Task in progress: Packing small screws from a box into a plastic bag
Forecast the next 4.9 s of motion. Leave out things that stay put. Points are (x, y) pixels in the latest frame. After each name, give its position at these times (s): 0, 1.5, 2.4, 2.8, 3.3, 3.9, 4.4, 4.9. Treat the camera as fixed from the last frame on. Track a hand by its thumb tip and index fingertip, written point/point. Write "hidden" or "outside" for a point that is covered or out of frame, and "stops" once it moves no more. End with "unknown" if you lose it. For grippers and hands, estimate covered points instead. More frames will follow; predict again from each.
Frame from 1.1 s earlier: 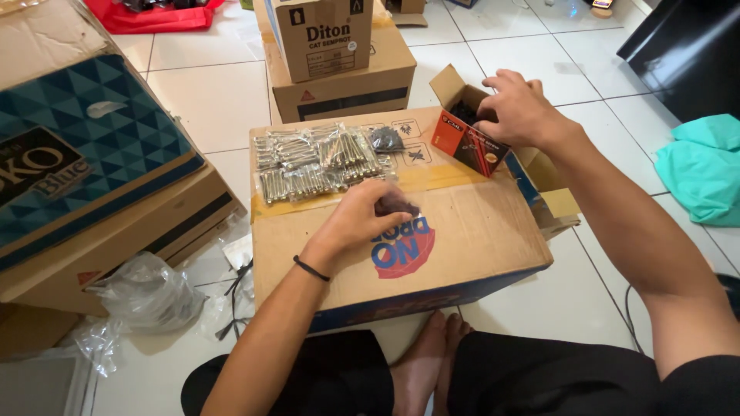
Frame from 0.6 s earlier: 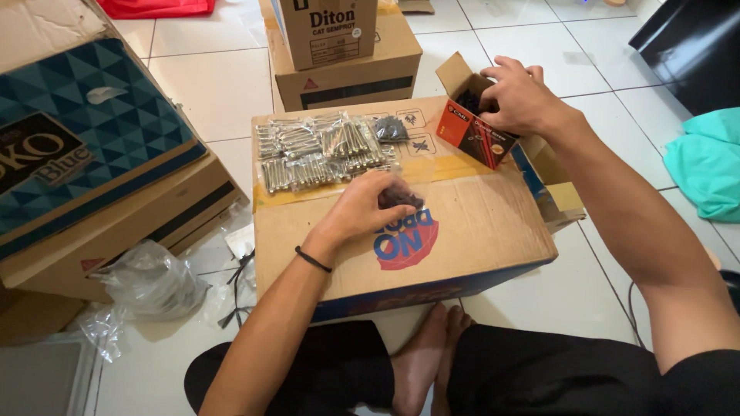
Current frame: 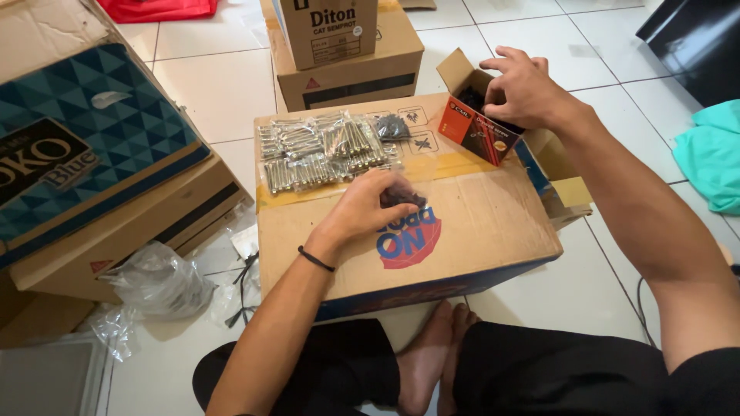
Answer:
right hand: (486, 110)/(494, 114) (415, 163)/(424, 167) (481, 113)/(482, 108) (489, 113)/(481, 112) (489, 111)/(489, 115) (469, 92)/(469, 94) (417, 194)/(423, 176) (429, 150)/(434, 151)

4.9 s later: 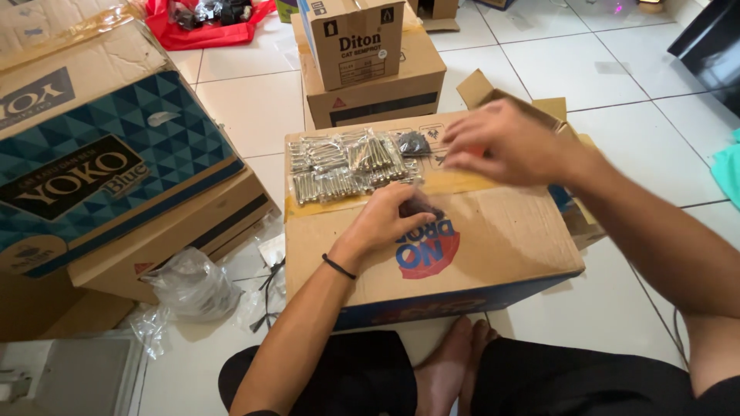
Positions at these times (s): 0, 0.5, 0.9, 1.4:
right hand: (448, 166)/(453, 166) (492, 119)/(487, 129) (499, 128)/(493, 122) (497, 131)/(494, 120)

